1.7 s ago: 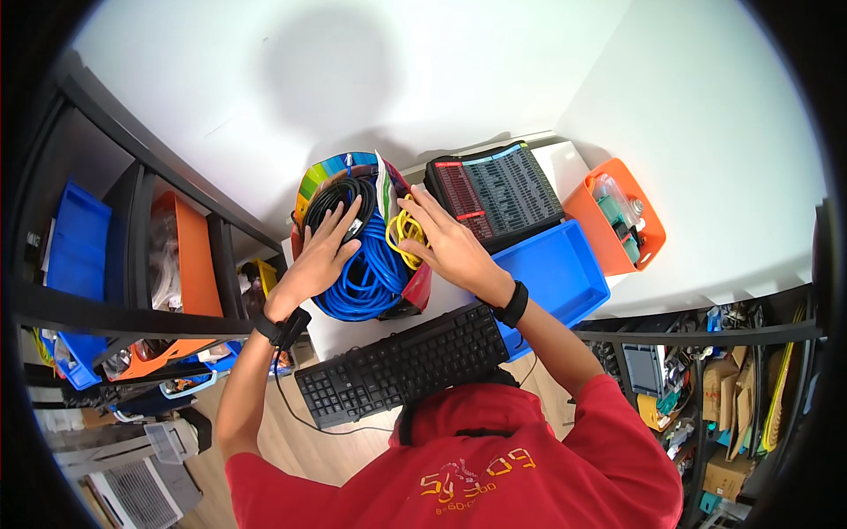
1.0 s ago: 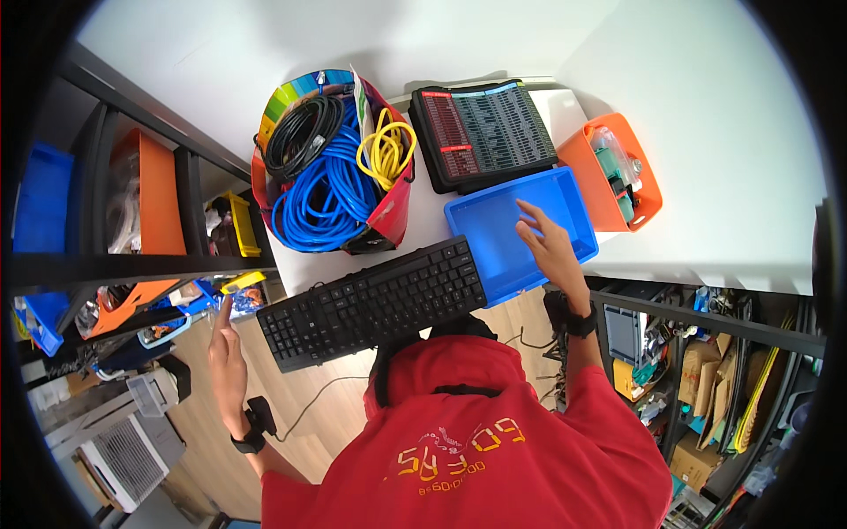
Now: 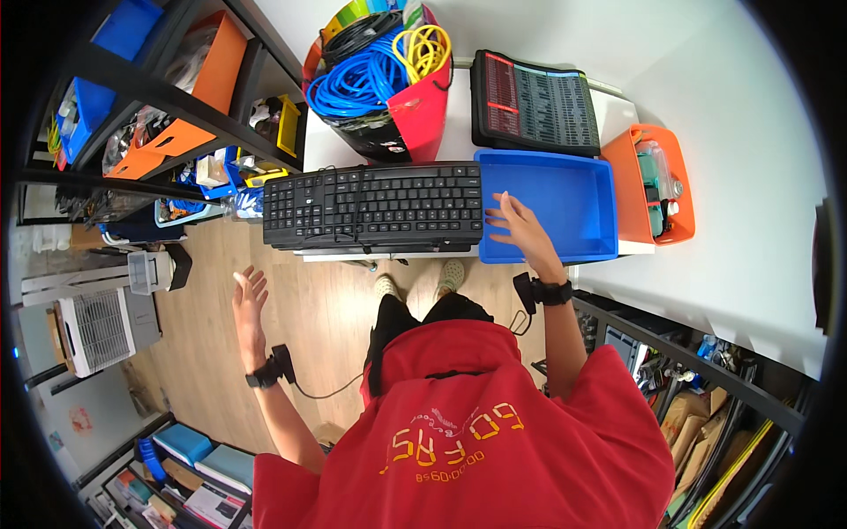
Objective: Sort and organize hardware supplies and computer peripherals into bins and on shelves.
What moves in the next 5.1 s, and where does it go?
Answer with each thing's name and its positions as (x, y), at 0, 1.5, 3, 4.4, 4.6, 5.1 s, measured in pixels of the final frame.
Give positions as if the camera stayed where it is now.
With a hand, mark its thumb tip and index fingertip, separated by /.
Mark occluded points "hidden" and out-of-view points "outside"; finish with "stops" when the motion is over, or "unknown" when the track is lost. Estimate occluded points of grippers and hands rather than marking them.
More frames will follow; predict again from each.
stack of black keyboards: (373, 205) (374, 250) (379, 225) (328, 267) (296, 307) (206, 388)
left hand: (238, 271)/(252, 266) (262, 254)/(264, 250) (267, 204)/(292, 211) (213, 282)/(236, 281) (208, 335)/(227, 328) (190, 434)/(201, 422)
right hand: (504, 194)/(494, 197) (449, 253)/(477, 220) (483, 201)/(469, 210) (450, 196)/(438, 200) (400, 216)/(391, 212) (199, 322)/(210, 302)

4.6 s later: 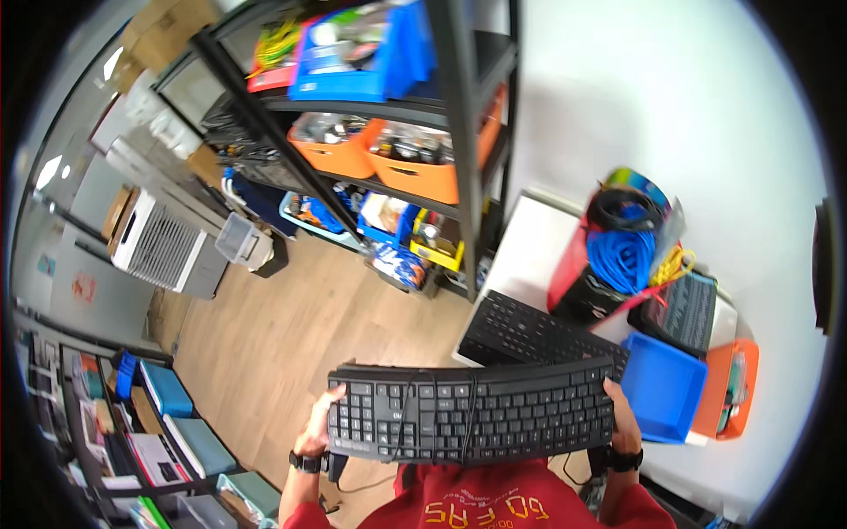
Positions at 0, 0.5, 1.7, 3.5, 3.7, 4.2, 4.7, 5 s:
stack of black keyboards: (470, 415) (294, 426) (163, 205) (234, 89) (238, 88) (207, 86) stops
left hand: (340, 386)/(360, 387) (224, 437)/(245, 434) (132, 274)/(143, 273) (187, 103)/(204, 102) (195, 98)/(214, 98) (189, 100)/(207, 100) (191, 105)/(198, 109) (193, 103)/(201, 107)
right hand: (604, 381)/(587, 370) (363, 383)/(370, 361) (181, 155)/(192, 148) (302, 40)/(310, 29) (290, 37)/(304, 26) (201, 86)/(231, 68) (203, 126)/(213, 88) (199, 121)/(202, 84)

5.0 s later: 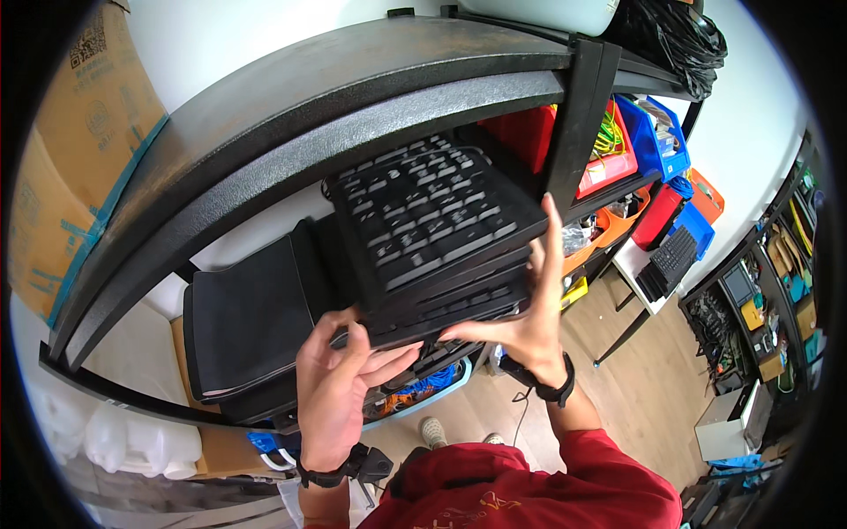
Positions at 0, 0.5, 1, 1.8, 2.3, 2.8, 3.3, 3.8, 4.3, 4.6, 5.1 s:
stack of black keyboards: (430, 222) (456, 219) (467, 211) (479, 214) (498, 207) (459, 219) (448, 224) (480, 224) (448, 214) (459, 210) (458, 191)
left hand: (354, 319)/(368, 319) (357, 242)/(340, 230) (330, 168)/(342, 153) (358, 141)/(373, 130) (330, 138)/(337, 127) (324, 142)/(327, 141) (324, 145)/(327, 142) (322, 150)/(325, 146) (331, 151)/(334, 148) (337, 149)/(341, 144) (356, 146)/(362, 137)
right hand: (440, 344)/(551, 193) (493, 326)/(554, 212) (482, 331)/(561, 195) (504, 308)/(555, 186) (446, 332)/(533, 228) (455, 298)/(564, 239) (450, 301)/(563, 234) (522, 287)/(581, 234) (460, 268)/(546, 209) (478, 257)/(558, 210) (469, 246)/(574, 201)

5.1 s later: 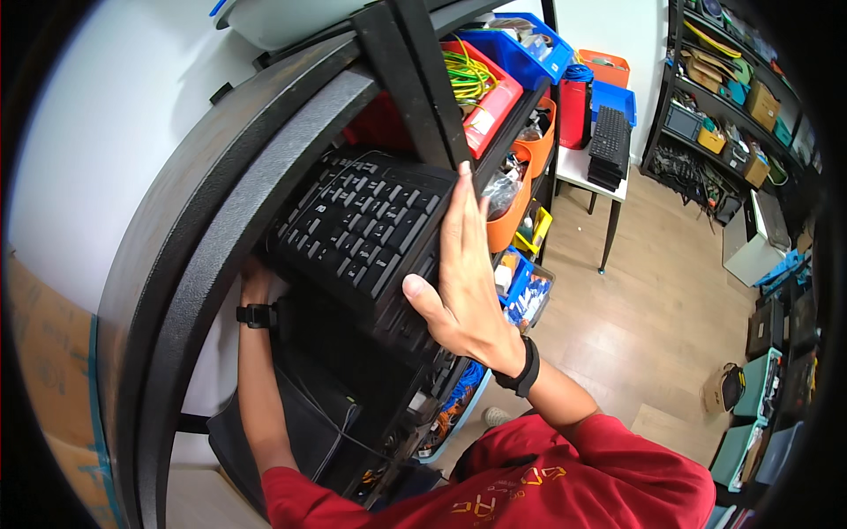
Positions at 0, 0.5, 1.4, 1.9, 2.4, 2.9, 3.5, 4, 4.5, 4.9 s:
stack of black keyboards: (360, 227) (344, 226) (358, 232) (373, 242) stops
left hand: (263, 231)/(265, 219) (226, 220)/(237, 199) (260, 264)/(286, 235) (248, 320)/(259, 297) (374, 448)/(354, 391) (660, 252)/(652, 260) (624, 188)/(613, 188) (596, 152)/(573, 153) (589, 157)/(586, 157) (595, 160)/(586, 156)
right hand: (389, 287)/(465, 175) (376, 286)/(457, 171) (472, 240)/(467, 205) (542, 221)/(520, 207) (637, 242)/(626, 243) (696, 238)/(689, 241) (676, 184)/(674, 186) (632, 161)/(631, 175) (604, 160)/(616, 171) (610, 161)/(623, 174)

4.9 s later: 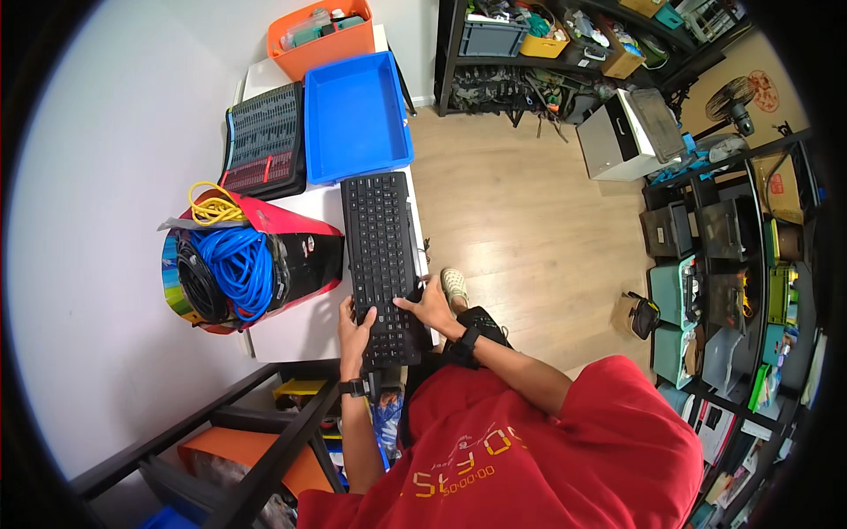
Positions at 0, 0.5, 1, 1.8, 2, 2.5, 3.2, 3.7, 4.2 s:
stack of black keyboards: (383, 267) (385, 265) (395, 273) (471, 326) (488, 351) outside outside outside hidden
left hand: (371, 307)/(354, 295) (388, 300)/(369, 290) (395, 303)/(388, 294) (513, 407)/(455, 377) (552, 430)/(481, 412) (566, 504)/(513, 522) outside outside outside
right hand: (395, 299)/(423, 281) (387, 292)/(416, 268) (409, 298)/(425, 273) (521, 383)/(515, 317) (555, 404)/(535, 335) (555, 504)/(504, 488) outside outside outside

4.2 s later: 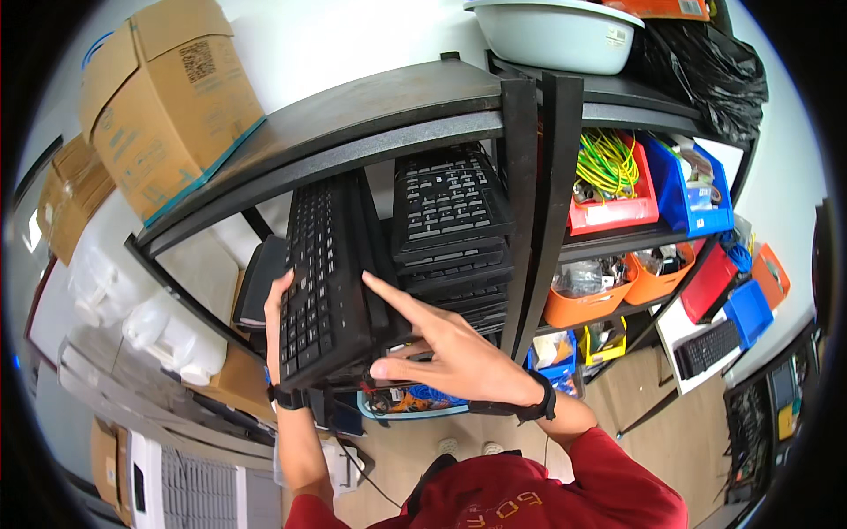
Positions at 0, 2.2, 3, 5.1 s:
stack of black keyboards: (331, 280) (445, 189) (446, 196) (440, 192)
black cable bundle with red tie: hidden (397, 323) (397, 323) (458, 324)
left hand: (287, 275)/(320, 268) (371, 172)/(394, 175) (370, 163)/(406, 163) (445, 340)/(440, 312)
right hand: (377, 368)/(376, 271) (464, 210)/(516, 156) (481, 204)/(547, 157) (518, 329)/(522, 320)

